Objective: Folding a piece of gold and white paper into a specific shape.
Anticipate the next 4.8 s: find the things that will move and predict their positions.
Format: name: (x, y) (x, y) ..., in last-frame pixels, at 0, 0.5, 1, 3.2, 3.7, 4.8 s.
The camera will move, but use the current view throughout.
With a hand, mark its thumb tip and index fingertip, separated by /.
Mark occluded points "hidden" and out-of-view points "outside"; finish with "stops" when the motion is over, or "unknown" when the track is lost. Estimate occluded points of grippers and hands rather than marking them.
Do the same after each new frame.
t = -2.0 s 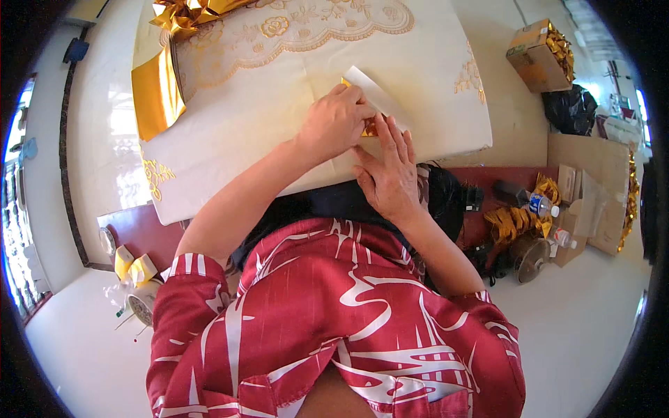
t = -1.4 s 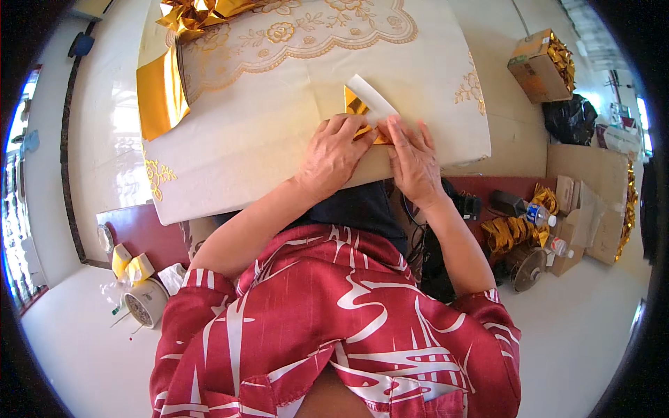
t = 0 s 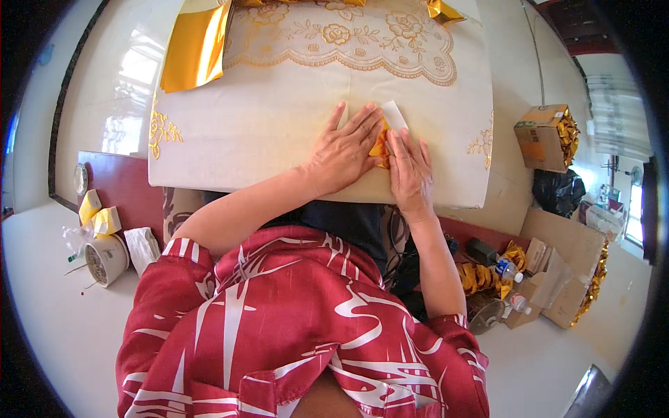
gold and white folded paper: (386, 139) (386, 137) (387, 133) (402, 160) stops
left hand: (374, 163)/(379, 122) (379, 160)/(383, 115) (367, 192)/(378, 153) (382, 181)/(401, 152) unknown
right hand: (393, 157)/(392, 132) (392, 155)/(393, 130) (393, 157)/(393, 132) (387, 191)/(395, 191) (389, 191)/(396, 191) (373, 211)/(376, 189)

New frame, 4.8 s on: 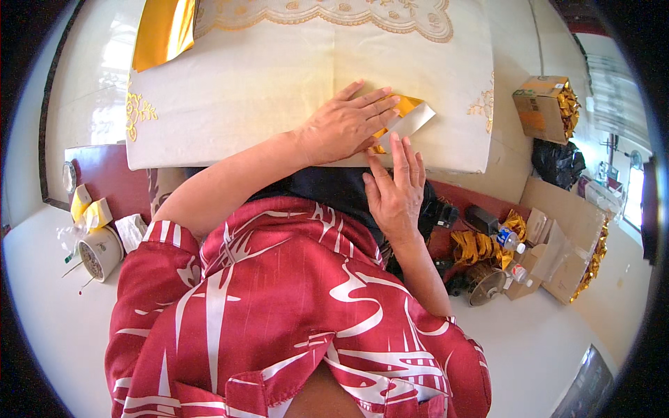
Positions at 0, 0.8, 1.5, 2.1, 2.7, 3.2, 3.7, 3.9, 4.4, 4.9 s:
gold and white folded paper: (399, 121) (399, 121) (391, 128) (376, 127) (372, 121) stops
left hand: (373, 143)/(397, 113) (376, 140)/(398, 110) (359, 131)/(396, 121) (364, 143)/(388, 132) (366, 152)/(389, 149) (368, 152)/(390, 148) (364, 154)/(386, 151) (363, 155)/(384, 151) (360, 156)/(385, 150) (356, 155)/(380, 149)
right hand: (367, 176)/(369, 153) (364, 176)/(366, 156) (426, 147)/(425, 122) (398, 173)/(406, 155) (395, 160)/(402, 155) (395, 158)/(402, 154) (396, 157)/(402, 154) (396, 157)/(402, 154) (400, 176)/(393, 154) (396, 175)/(393, 154)

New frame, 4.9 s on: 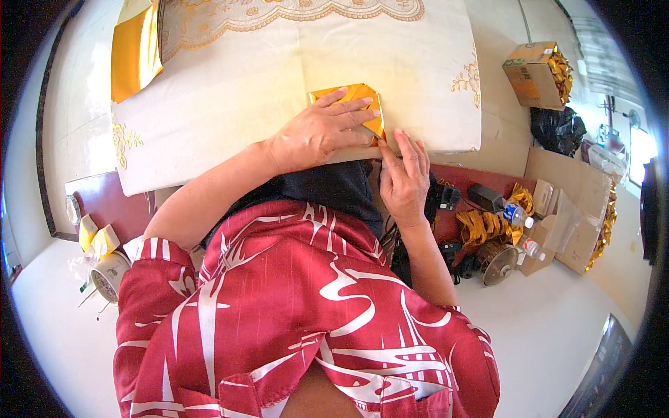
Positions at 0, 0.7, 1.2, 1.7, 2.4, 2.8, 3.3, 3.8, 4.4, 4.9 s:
gold and white folded paper: (352, 111) (352, 112) (352, 112) (351, 112) (351, 113) (350, 112) (350, 113) (350, 120) (367, 136) (352, 120)
left hand: (343, 149)/(366, 140) (344, 156)/(367, 145) (345, 154)/(366, 144) (340, 154)/(367, 144) (338, 153)/(368, 145) (342, 149)/(366, 144) (341, 155)/(365, 145) (350, 155)/(366, 142) (362, 134)/(364, 125) (345, 125)/(355, 95)
right hand: (387, 163)/(381, 143) (390, 161)/(385, 139) (391, 162)/(382, 136) (390, 163)/(380, 138) (394, 166)/(382, 148) (378, 167)/(372, 150) (373, 167)/(373, 152) (374, 156)/(380, 151) (379, 146)/(389, 143) (377, 151)/(374, 138)

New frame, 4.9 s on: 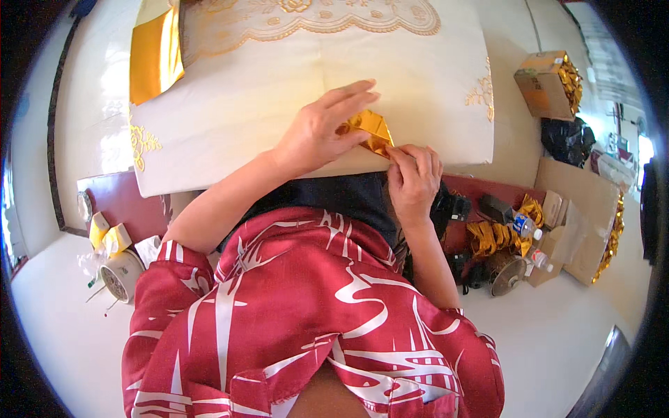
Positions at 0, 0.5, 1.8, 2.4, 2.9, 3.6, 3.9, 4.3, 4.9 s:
gold and white folded paper: (370, 132) (364, 132) (361, 141) (365, 138) (365, 97) (361, 98) stops
left hand: (364, 137)/(374, 109) (336, 139)/(335, 121) (334, 146)/(330, 137) (354, 203)/(365, 158) (366, 154)/(371, 110) (385, 165)/(391, 119) (383, 167)/(390, 120) (384, 166)/(389, 117) (386, 162)/(385, 118)
right hand: (393, 162)/(391, 150) (397, 159)/(393, 149) (397, 159)/(394, 150) (397, 160)/(396, 147) (391, 145)/(392, 123) (401, 146)/(408, 115) (404, 139)/(412, 107) (402, 130)/(408, 98) (386, 109)/(390, 75)

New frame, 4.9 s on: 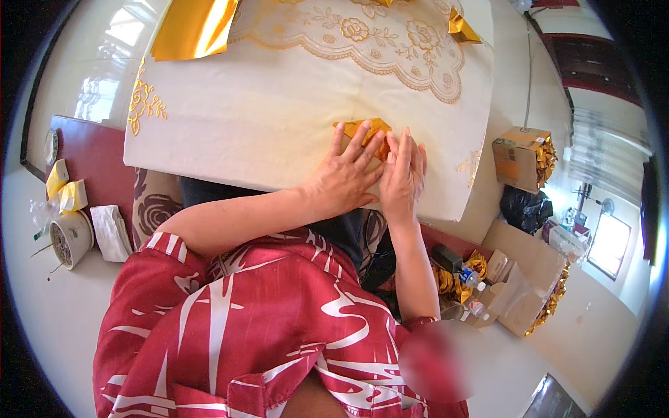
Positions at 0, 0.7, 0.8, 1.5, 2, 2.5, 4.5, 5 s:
gold and white folded paper: (370, 135) (372, 135) (368, 134) (373, 135) (370, 141) (386, 151) (392, 152) (398, 149)
left hand: (372, 201)/(384, 162) (372, 199)/(389, 161) (372, 199)/(387, 160) (343, 170)/(357, 123) (345, 151)/(349, 132) (373, 153)/(363, 142) (375, 207)/(393, 167) (376, 207)/(394, 166)
right hand: (390, 156)/(406, 129) (394, 164)/(404, 138) (389, 159)/(397, 135) (383, 174)/(391, 150) (381, 171)/(387, 153) (413, 151)/(415, 143) (428, 106)/(441, 93) (431, 99)/(444, 89)

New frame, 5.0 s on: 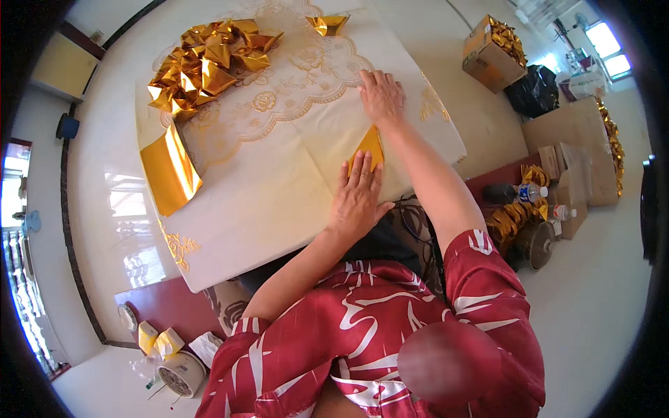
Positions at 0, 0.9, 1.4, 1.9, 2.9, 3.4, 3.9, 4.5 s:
gold and white folded paper: (368, 150) (353, 146) (363, 163) (364, 151) (354, 159) (347, 159) (341, 140) (336, 134)
left hand: (390, 204)/(376, 164) (372, 182)/(365, 156) (376, 188)/(374, 159) (378, 189)/(375, 162) (354, 182)/(353, 164) (348, 182)/(337, 155) (333, 163)/(329, 149) (335, 162)/(327, 145)
right hand: (359, 92)/(360, 76) (386, 180)/(384, 164) (332, 115)/(329, 94) (344, 76)/(344, 56) (368, 139)/(360, 131) (368, 140)/(364, 135) (363, 141)/(364, 133) (364, 126)/(363, 118)

